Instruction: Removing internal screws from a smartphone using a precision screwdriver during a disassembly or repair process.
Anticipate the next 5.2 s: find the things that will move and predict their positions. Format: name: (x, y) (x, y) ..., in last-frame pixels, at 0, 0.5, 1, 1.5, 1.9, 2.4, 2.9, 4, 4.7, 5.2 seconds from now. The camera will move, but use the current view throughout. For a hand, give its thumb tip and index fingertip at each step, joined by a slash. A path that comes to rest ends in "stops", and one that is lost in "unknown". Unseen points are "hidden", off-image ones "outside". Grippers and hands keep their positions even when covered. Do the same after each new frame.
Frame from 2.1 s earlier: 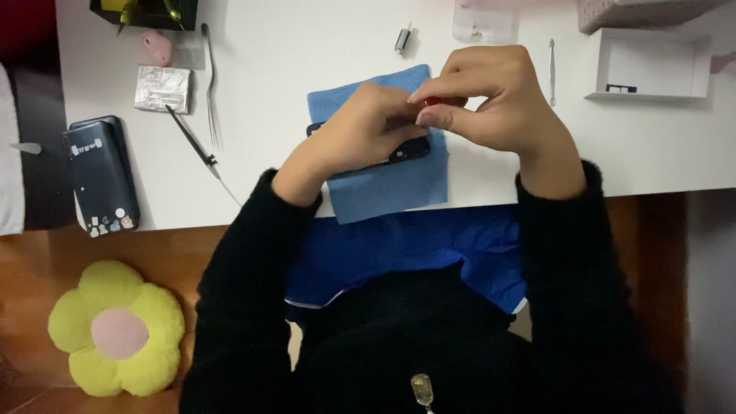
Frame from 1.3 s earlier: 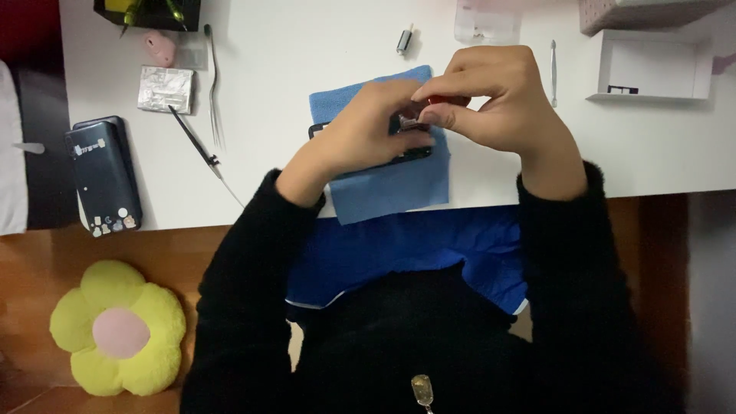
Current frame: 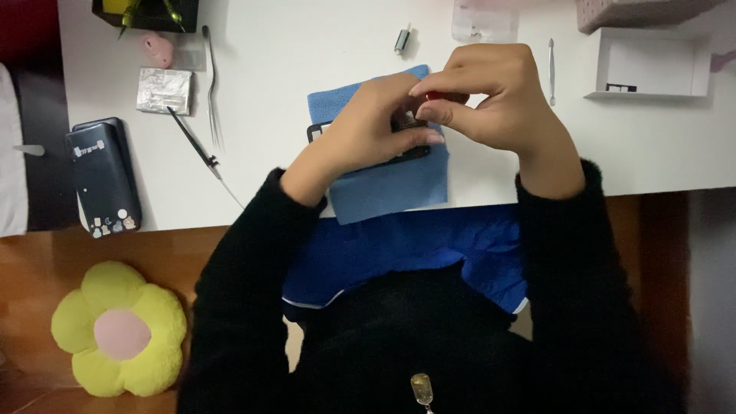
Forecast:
red precision screwdriver: (435, 97) (435, 91) (434, 85) (431, 84) (430, 85) (429, 84) (422, 89) stops
left hand: (444, 137)/(433, 114) (434, 128)/(435, 106) (426, 109)/(432, 97) (423, 102)/(416, 99) (422, 105)/(420, 101) (424, 105)/(414, 98) (432, 103)/(416, 90) (435, 115)/(415, 89) (410, 106)/(405, 108) (427, 109)/(411, 99)
right hand: (414, 109)/(414, 92) (417, 105)/(416, 86) (415, 95)/(412, 76) (413, 98)/(412, 76) (414, 98)/(410, 77) (415, 92)/(408, 75) (408, 97)/(399, 81) (409, 90)/(401, 79) (407, 99)/(402, 81) (410, 93)/(403, 80)

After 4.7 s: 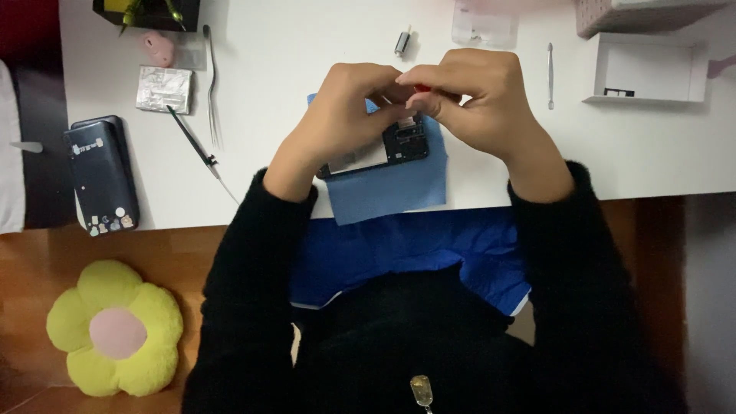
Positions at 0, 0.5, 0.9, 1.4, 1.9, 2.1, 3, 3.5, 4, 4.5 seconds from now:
red precision screwdriver: (422, 89) (422, 86) (424, 83) (427, 82) (426, 82) (425, 83) (427, 81) (423, 83) (440, 68) (519, 13)
left hand: (410, 106)/(405, 107) (428, 109)/(412, 99) (415, 102)/(429, 97) (408, 112)/(427, 103) (410, 110)/(431, 89) (419, 111)/(421, 94) (414, 107)/(426, 93) (416, 100)/(420, 92) (392, 84)/(410, 41) (394, 85)/(406, 53)
right hand: (407, 98)/(402, 80) (410, 92)/(404, 79) (412, 93)/(406, 78) (411, 93)/(407, 77) (413, 89)/(407, 74) (411, 91)/(406, 76) (415, 91)/(408, 71) (414, 97)/(405, 70) (449, 56)/(450, 37) outside/(559, 10)

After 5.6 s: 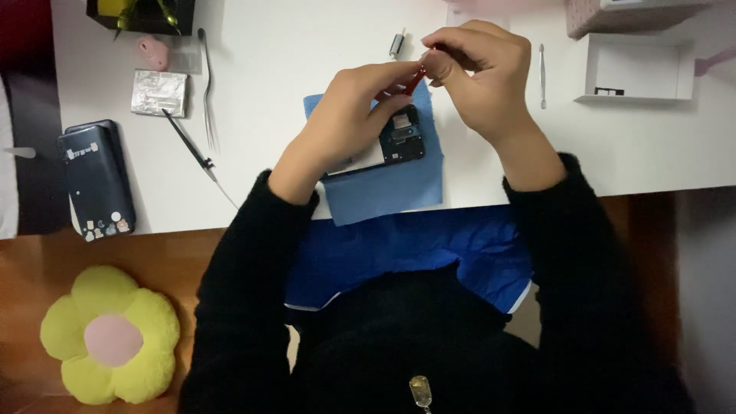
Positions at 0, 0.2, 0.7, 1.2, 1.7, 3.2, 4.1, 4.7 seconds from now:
red precision screwdriver: (419, 75) (420, 76) (418, 78) (413, 79) (412, 77) (424, 42) (421, 48) (419, 47)
left hand: (406, 97)/(425, 71) (404, 97)/(425, 70) (403, 93)/(420, 79) (404, 100)/(415, 85) (404, 102)/(412, 88) (430, 67)/(422, 66) (438, 68)/(418, 59) (433, 77)/(421, 54)
right hand: (422, 53)/(425, 42) (425, 53)/(429, 42) (420, 55)/(424, 49) (414, 65)/(416, 58) (411, 75)/(410, 60) (411, 55)/(404, 47) (424, 44)/(409, 39) (425, 36)/(407, 32)

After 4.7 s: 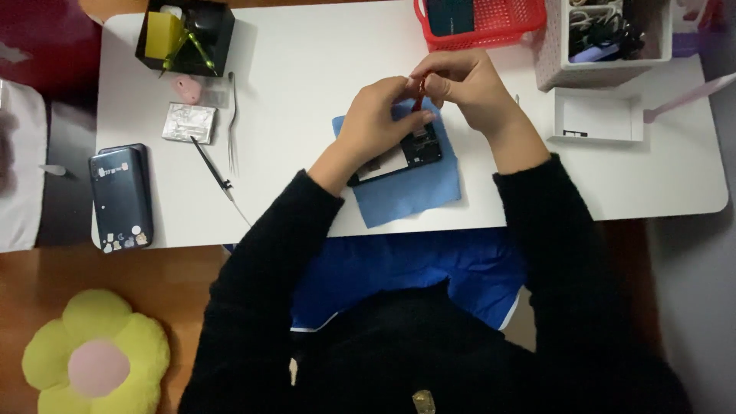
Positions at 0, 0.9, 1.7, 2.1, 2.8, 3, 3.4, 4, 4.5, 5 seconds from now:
red precision screwdriver: (420, 92) (422, 82) (419, 84) (419, 83) (426, 79) (424, 79) (422, 88) stops
left hand: (431, 116)/(420, 98) (425, 95)/(433, 79) (423, 91)/(431, 81) (427, 95)/(434, 78) (420, 96)/(433, 85) (425, 99)/(425, 87) (422, 105)/(429, 96) (424, 120)/(417, 115) (423, 110)/(433, 99) (423, 113)/(432, 99)

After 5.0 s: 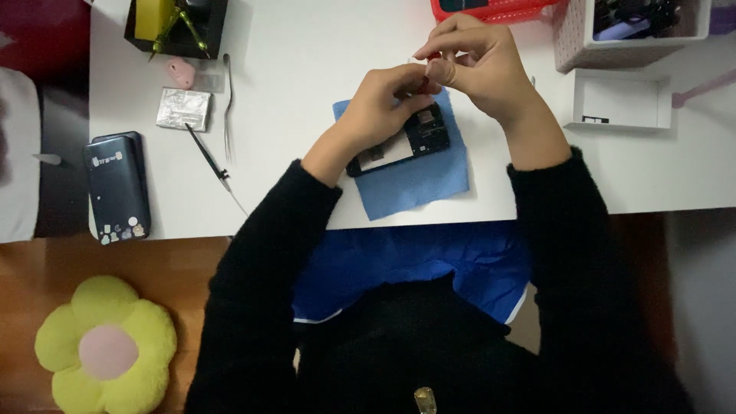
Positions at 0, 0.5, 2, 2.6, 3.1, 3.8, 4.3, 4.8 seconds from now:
left hand: (428, 99)/(439, 83) (433, 97)/(438, 78) (430, 98)/(432, 92) (439, 104)/(420, 95) (433, 94)/(432, 85) (436, 100)/(431, 91) (434, 104)/(434, 85) (434, 104)/(433, 84)

